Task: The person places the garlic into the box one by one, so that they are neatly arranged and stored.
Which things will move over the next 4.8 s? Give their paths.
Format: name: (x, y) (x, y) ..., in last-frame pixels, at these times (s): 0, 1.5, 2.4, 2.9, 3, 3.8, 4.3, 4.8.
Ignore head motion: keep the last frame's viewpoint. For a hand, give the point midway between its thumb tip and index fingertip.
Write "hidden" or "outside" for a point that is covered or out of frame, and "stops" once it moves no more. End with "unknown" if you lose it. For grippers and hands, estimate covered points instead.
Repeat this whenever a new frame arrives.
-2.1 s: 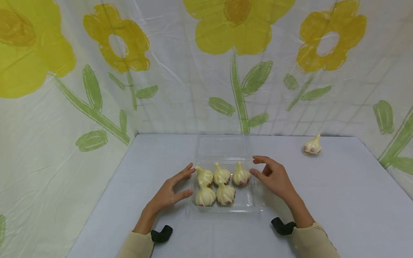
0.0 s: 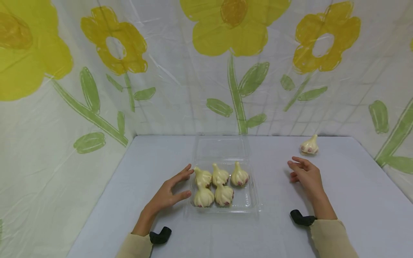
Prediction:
white garlic bulb: (310, 147) (310, 147) (309, 146) (309, 146) (310, 146) (307, 147) (304, 150) (302, 154)
right hand: (288, 160) (314, 152) (310, 147) (309, 146) (308, 146) (308, 148) (303, 152) (303, 156)

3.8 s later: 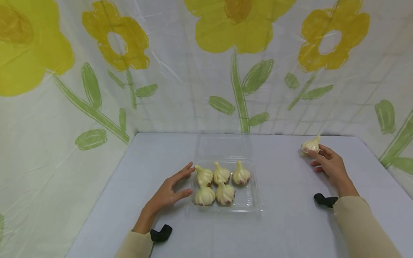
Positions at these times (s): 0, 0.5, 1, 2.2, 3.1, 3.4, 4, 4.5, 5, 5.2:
white garlic bulb: (311, 147) (308, 150) (305, 154) (292, 153) (275, 156) (270, 158) (261, 163) (251, 174) (248, 179) (246, 183)
right hand: (311, 148) (306, 151) (306, 156) (291, 157) (275, 158) (270, 161) (263, 166) (254, 176) (249, 180) (248, 183)

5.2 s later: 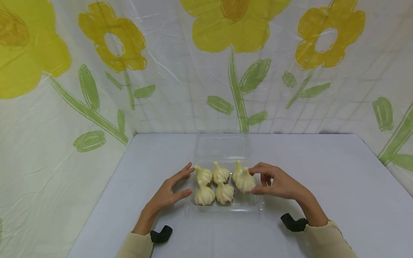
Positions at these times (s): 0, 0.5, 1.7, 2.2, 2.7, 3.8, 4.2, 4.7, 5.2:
white garlic bulb: (245, 182) (243, 191) (243, 193) stops
right hand: (247, 182) (243, 191) (241, 192) (242, 193) (243, 191) (250, 176) (253, 170) (257, 162) (254, 151)

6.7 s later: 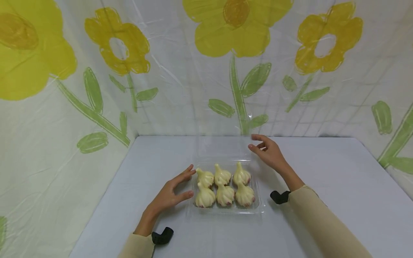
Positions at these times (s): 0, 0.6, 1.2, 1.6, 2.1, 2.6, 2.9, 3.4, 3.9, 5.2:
white garlic bulb: (245, 196) (245, 196) (245, 196) (245, 196) (245, 196) (245, 196) (245, 196) (244, 191) (244, 180) (242, 167)
clear plastic clamshell box: (225, 186) (225, 186) (225, 186) (225, 185) (226, 185) (225, 185) (225, 185) (225, 181) (226, 171) (225, 160)
left hand: (192, 183) (192, 183) (192, 183) (190, 182) (189, 179) (188, 174) (193, 182) (194, 180) (195, 172) (194, 169)
right hand: (248, 141) (251, 147) (255, 161) (258, 173) (258, 182) (258, 178) (254, 186) (254, 182) (252, 173) (253, 169)

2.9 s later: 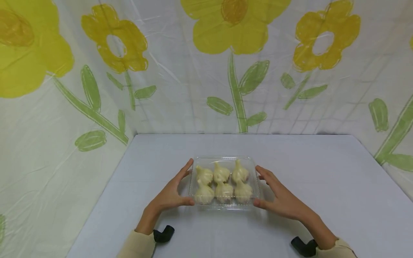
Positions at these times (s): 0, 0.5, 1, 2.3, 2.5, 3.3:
white garlic bulb: (243, 193) (243, 188) (243, 178) (241, 165) stops
clear plastic clamshell box: (224, 183) (224, 179) (224, 169) (224, 157) stops
left hand: (192, 180) (193, 178) (194, 170) (193, 167) (192, 169) (191, 172)
right hand: (252, 183) (252, 179) (251, 170) (251, 166) (251, 167) (251, 171)

